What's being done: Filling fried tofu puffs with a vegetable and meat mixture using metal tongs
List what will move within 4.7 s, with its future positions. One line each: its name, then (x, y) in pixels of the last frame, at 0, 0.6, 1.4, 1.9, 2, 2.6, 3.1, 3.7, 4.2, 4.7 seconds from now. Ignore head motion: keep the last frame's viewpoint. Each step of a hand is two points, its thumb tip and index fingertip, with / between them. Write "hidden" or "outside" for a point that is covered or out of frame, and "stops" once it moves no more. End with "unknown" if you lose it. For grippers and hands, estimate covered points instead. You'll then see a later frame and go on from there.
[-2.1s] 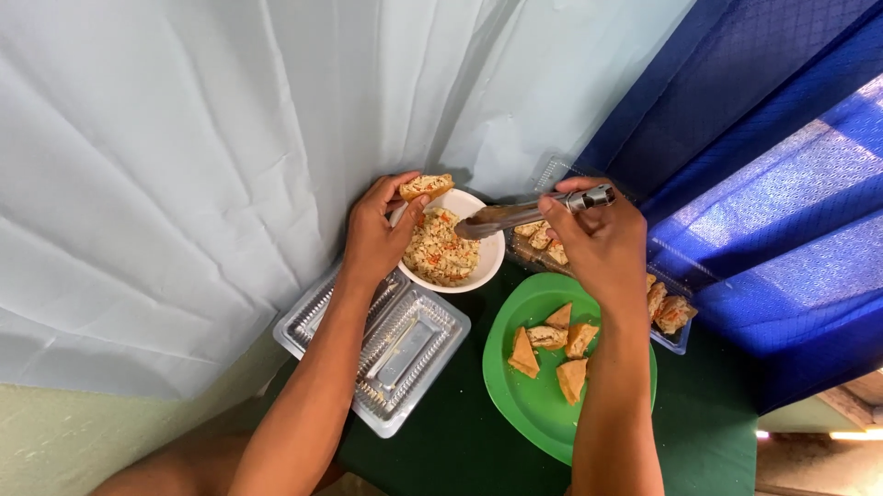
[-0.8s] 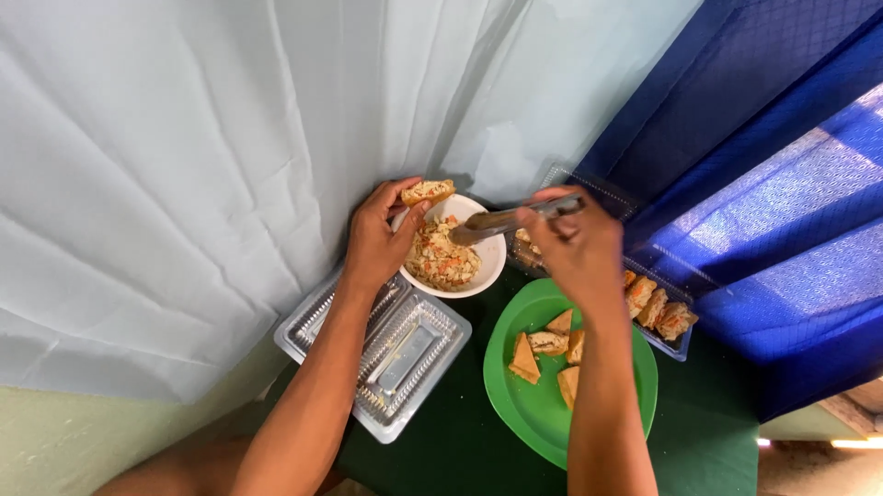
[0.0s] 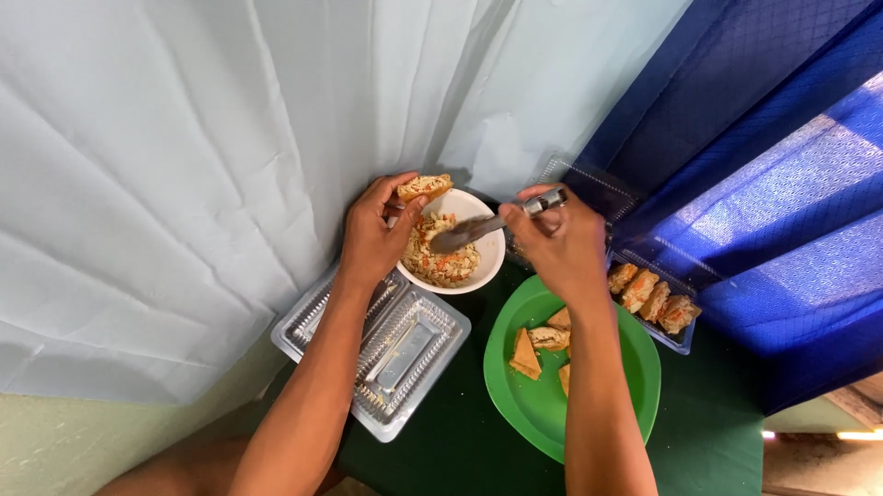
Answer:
metal tongs: (498, 220) (511, 216) (488, 230) (522, 231) (506, 239) (525, 213) (517, 203) (491, 227) (518, 217) (488, 220)
stuffed fried tofu puff: (425, 186) (424, 185) (423, 185) (422, 184) (422, 186) (422, 187) (426, 192) (437, 199) (430, 189) (419, 197)
left hand: (425, 197)/(416, 174) (424, 198)/(415, 173) (424, 199)/(415, 173) (423, 198)/(414, 174) (424, 198)/(415, 174) (425, 197)/(415, 174) (425, 201)/(415, 178) (437, 212)/(423, 187) (430, 200)/(419, 179) (421, 207)/(411, 189)
right hand: (511, 211)/(529, 200) (505, 218)/(526, 200) (489, 235)/(488, 215) (518, 230)/(530, 208) (504, 234)/(517, 213) (528, 215)/(538, 197) (521, 199)/(535, 191) (491, 224)/(504, 207) (521, 206)/(537, 200) (486, 213)/(501, 208)

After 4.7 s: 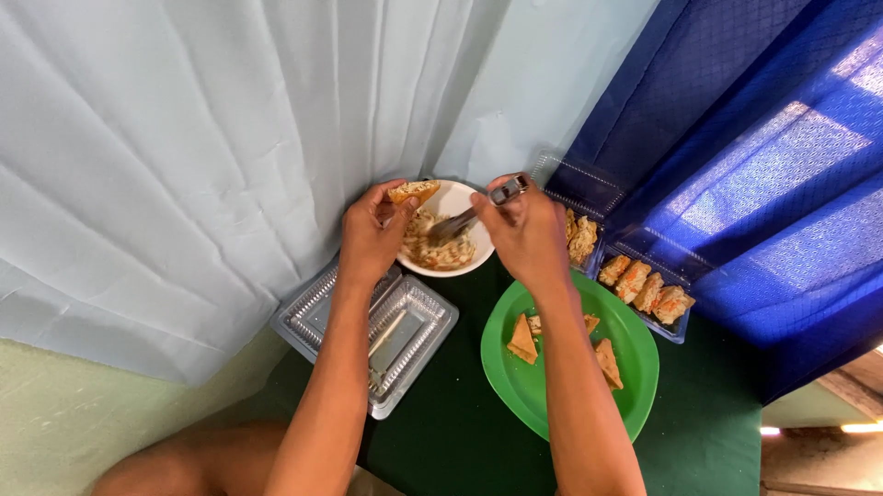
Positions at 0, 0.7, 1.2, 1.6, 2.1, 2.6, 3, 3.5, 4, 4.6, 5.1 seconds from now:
metal tongs: (477, 209) (538, 190) (532, 189) (497, 196) (546, 180) (525, 182) (521, 181) (515, 188) (547, 191) (543, 191) (538, 183)
left hand: (416, 200)/(407, 184) (414, 198)/(403, 178) (415, 201)/(401, 178) (415, 205)/(403, 182) (412, 210)/(409, 181) (420, 216)/(414, 180) (421, 215)/(417, 187) (426, 215)/(421, 192) (414, 211)/(406, 190) (410, 208)/(406, 185) (421, 217)/(418, 189)
right hand: (476, 203)/(490, 198) (537, 188)/(550, 178) (536, 183)/(546, 175) (499, 192)/(513, 184) (572, 165)/(577, 160) (551, 169)/(558, 161) (564, 164)/(558, 171) (548, 171)/(544, 183) (562, 174)/(570, 175) (561, 175)/(568, 170) (575, 167)/(577, 160)

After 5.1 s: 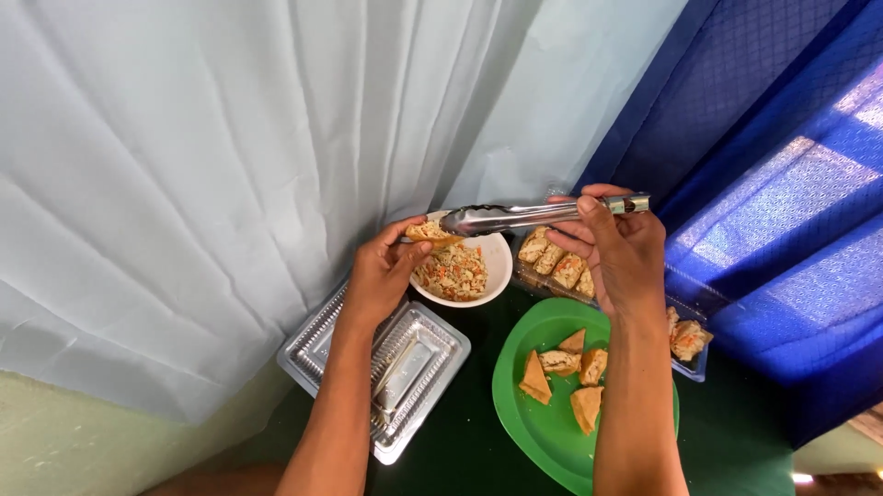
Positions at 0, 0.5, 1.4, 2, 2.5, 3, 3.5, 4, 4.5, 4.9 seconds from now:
metal tongs: (545, 212) (551, 205) (534, 218) (520, 221) (572, 207) (519, 228) (577, 209) (533, 211) (532, 213) (525, 218)
right hand: (582, 196)/(583, 190) (590, 192)/(588, 193) (571, 197)/(569, 197) (554, 202)/(551, 214) (603, 188)/(601, 205) (526, 216)/(536, 217) (602, 196)/(598, 191) (566, 195)/(569, 190) (573, 197)/(567, 199) (562, 197)/(559, 201)

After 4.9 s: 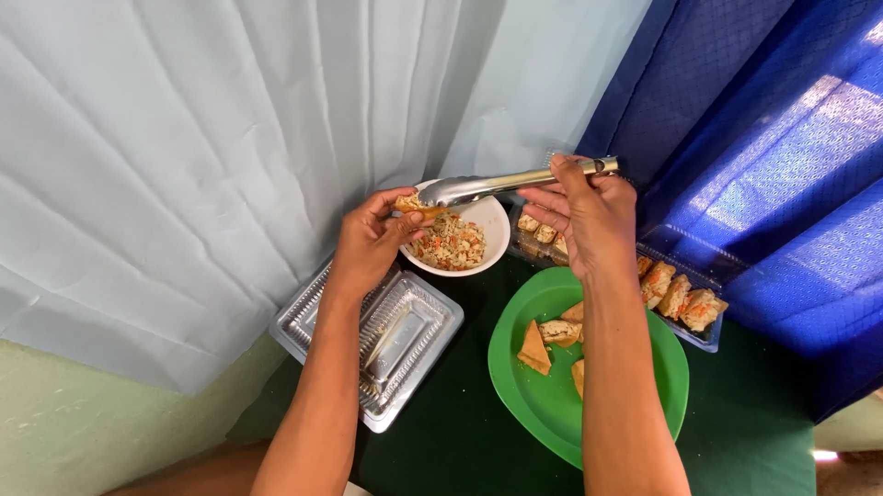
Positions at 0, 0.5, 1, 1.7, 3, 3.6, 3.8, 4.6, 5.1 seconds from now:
metal tongs: (519, 180) (496, 202) (479, 216) (475, 209) (526, 184) (495, 200) (517, 190) (526, 177) (543, 162)
stuffed fried tofu puff: (418, 207) (410, 192) (406, 193) (407, 193) (408, 190) (412, 195) (412, 196) (426, 204) (424, 201)
left hand: (421, 214)/(415, 189) (406, 204)/(399, 182) (402, 204)/(395, 181) (402, 204)/(395, 183) (403, 204)/(394, 181) (406, 208)/(396, 182) (405, 211)/(398, 184) (412, 223)/(413, 190) (412, 219)/(411, 189)
right hand: (556, 154)/(556, 162) (506, 188)/(516, 181) (489, 196)/(493, 204) (481, 193)/(493, 183) (529, 176)/(540, 167) (493, 191)/(507, 180) (518, 184)/(530, 174) (546, 164)/(554, 152) (581, 141)/(581, 146)

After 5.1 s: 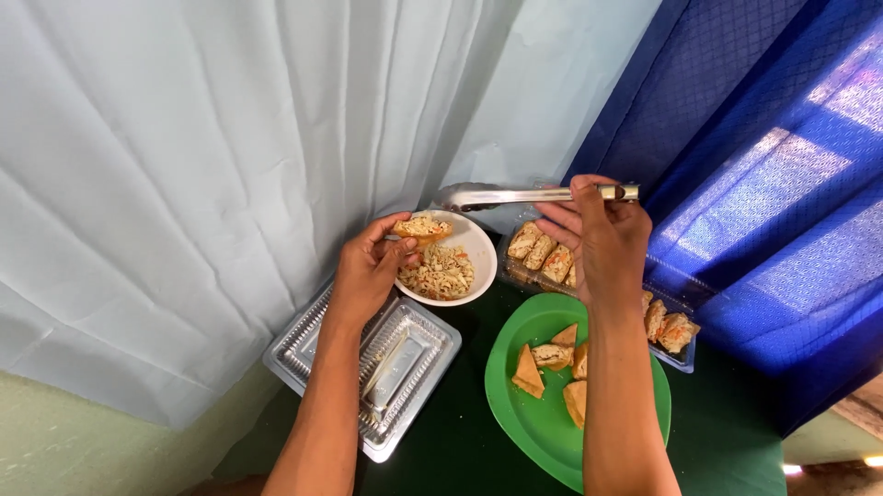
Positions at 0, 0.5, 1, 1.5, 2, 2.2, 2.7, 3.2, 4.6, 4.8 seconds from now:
metal tongs: (538, 196) (501, 216) (534, 201) (519, 208) (507, 211) (502, 213) (500, 212) (534, 209) (480, 232) (520, 215)
right hand: (574, 178)/(572, 181) (533, 196)/(530, 209) (571, 183)/(563, 202) (552, 187)/(550, 199) (542, 190)/(538, 202) (535, 192)/(532, 205) (533, 190)/(530, 204) (556, 187)/(559, 196) (493, 215)/(503, 207) (529, 201)/(541, 197)

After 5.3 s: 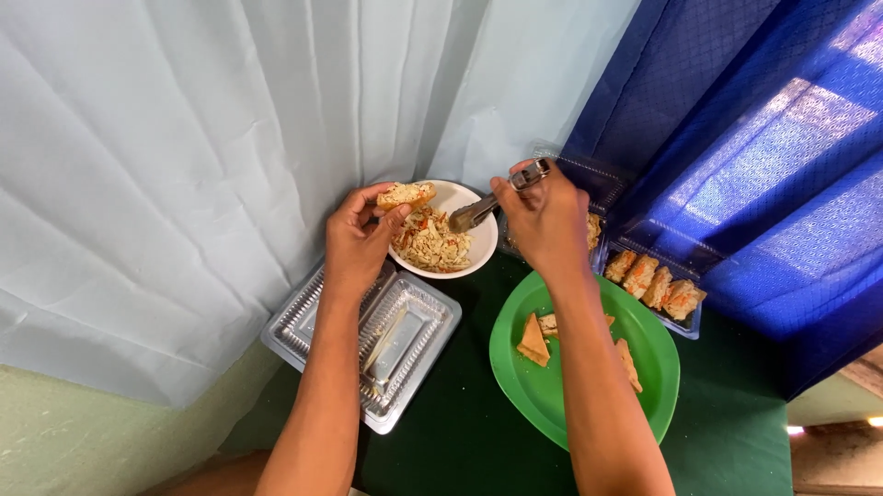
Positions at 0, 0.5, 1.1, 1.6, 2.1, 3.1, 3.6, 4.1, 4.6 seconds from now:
metal tongs: (499, 196) (546, 171) (515, 173) (528, 165) (487, 187) (512, 186) (537, 170) (534, 171) (528, 170)
stuffed fried tofu puff: (406, 196) (407, 199) (411, 205) (418, 205) (411, 213) (412, 208) (421, 205) (416, 205) (414, 214)
left hand: (411, 208)/(393, 187) (413, 214)/(399, 191) (416, 218)/(409, 189) (417, 219)/(406, 188) (418, 219)/(411, 195) (417, 215)/(411, 192) (421, 220)/(415, 188) (423, 221)/(413, 192) (419, 218)/(412, 195)
right hand: (497, 185)/(512, 182) (560, 152)/(567, 151) (546, 158)/(552, 147) (573, 145)/(564, 151) (522, 164)/(520, 181) (543, 162)/(541, 180) (575, 146)/(570, 163) (574, 145)/(569, 166) (579, 142)/(570, 159)

